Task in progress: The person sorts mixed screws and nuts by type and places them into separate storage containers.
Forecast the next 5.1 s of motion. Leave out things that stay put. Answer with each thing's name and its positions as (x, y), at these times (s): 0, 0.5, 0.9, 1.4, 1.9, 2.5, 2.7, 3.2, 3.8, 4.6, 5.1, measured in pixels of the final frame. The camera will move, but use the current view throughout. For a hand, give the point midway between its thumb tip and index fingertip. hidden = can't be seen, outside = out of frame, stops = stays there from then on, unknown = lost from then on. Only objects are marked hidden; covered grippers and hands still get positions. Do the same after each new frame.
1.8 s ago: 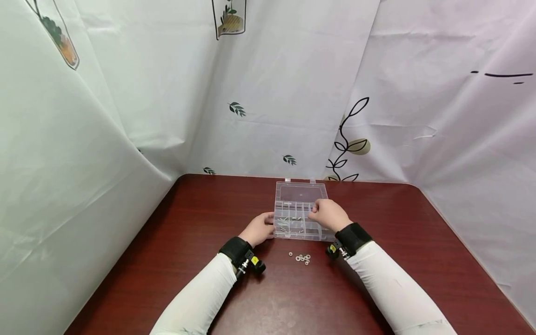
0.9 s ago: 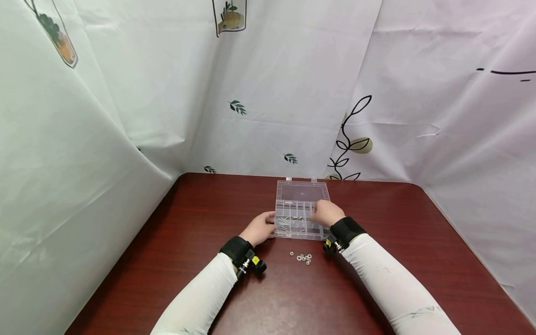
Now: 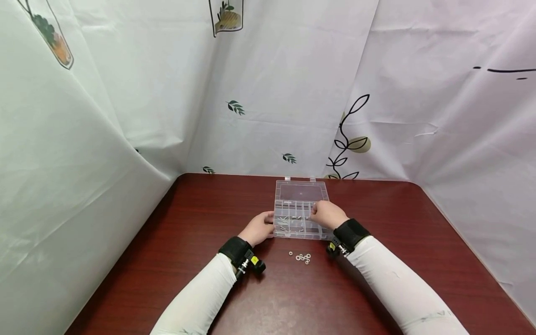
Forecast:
small silver nut: (304, 257) (304, 257) (304, 257) (304, 257) (305, 257) (304, 258) (304, 258) (305, 247) (313, 224) (314, 229) hidden
right hand: (319, 221) (311, 233) (313, 257) (312, 260) (312, 260) (312, 261) (312, 261) (310, 251) (316, 229) (320, 234) (319, 232)

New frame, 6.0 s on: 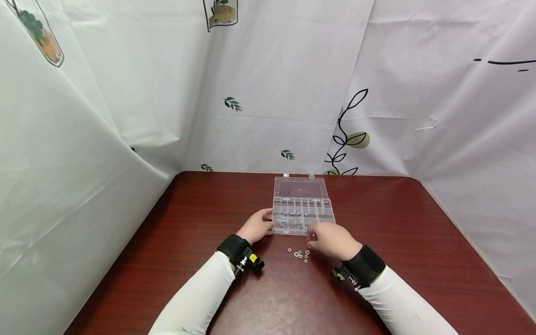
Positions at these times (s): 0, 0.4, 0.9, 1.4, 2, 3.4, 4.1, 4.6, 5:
small silver nut: (306, 261) (306, 261) (305, 261) (305, 261) (306, 263) (310, 212) hidden hidden hidden
right hand: (313, 247) (312, 265) (312, 266) (313, 264) (314, 268) (318, 215) (317, 212) (316, 217) (314, 243)

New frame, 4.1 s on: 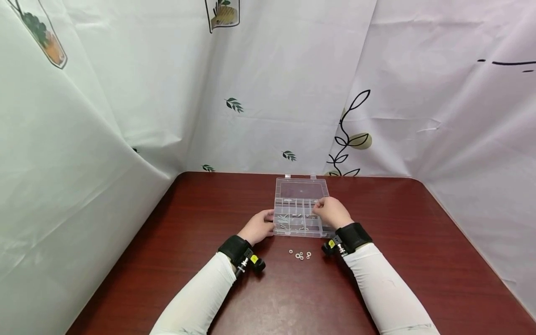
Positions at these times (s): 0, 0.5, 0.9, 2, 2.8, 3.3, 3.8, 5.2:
small silver nut: (308, 257) (308, 257) (308, 257) (307, 256) (309, 242) (315, 217) (316, 215) hidden
right hand: (319, 214) (318, 219) (315, 244) (315, 258) (313, 246) (319, 221) (322, 217) (307, 232)

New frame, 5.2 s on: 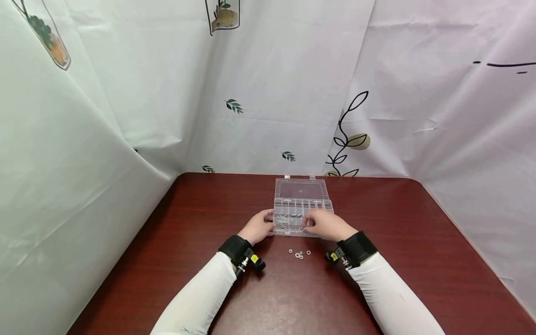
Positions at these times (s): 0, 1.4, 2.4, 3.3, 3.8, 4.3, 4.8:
small silver nut: (301, 253) (300, 252) (301, 231) (317, 215) (318, 216) hidden hidden
right hand: (306, 231) (306, 255) (305, 234) (320, 218) (319, 219) (317, 220) (307, 249)

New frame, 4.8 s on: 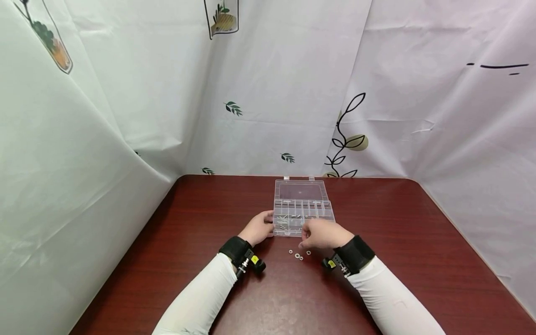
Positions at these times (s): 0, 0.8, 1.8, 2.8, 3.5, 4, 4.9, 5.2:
small silver nut: (301, 259) (300, 258) (313, 228) (312, 225) hidden hidden hidden hidden
small silver nut: (291, 251) (291, 251) (291, 251) (291, 251) (291, 251) (290, 250) (290, 251) (295, 240)
right hand: (306, 249) (305, 263) (317, 231) (316, 229) (303, 235) (293, 254) (293, 255) (298, 243)

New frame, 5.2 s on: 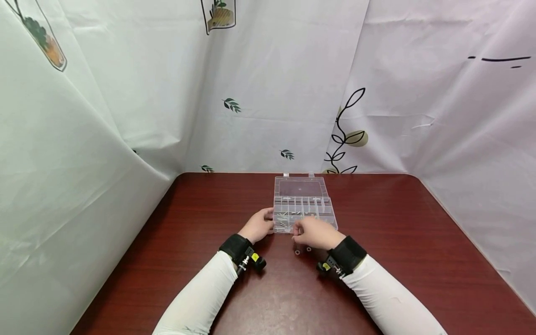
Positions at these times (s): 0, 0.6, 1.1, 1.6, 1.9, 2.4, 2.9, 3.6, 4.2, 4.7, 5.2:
small silver nut: (295, 237) (314, 223) (314, 223) hidden hidden hidden hidden hidden hidden hidden hidden
larger silver nut: (297, 252) (297, 252) (297, 252) (297, 252) (297, 252) (296, 251) (296, 251) (296, 242) (320, 207) (325, 210) hidden
right hand: (298, 241) (318, 225) (317, 227) (314, 225) (306, 237) (301, 254) (302, 255) (300, 245) (323, 211) (330, 216) (331, 211)

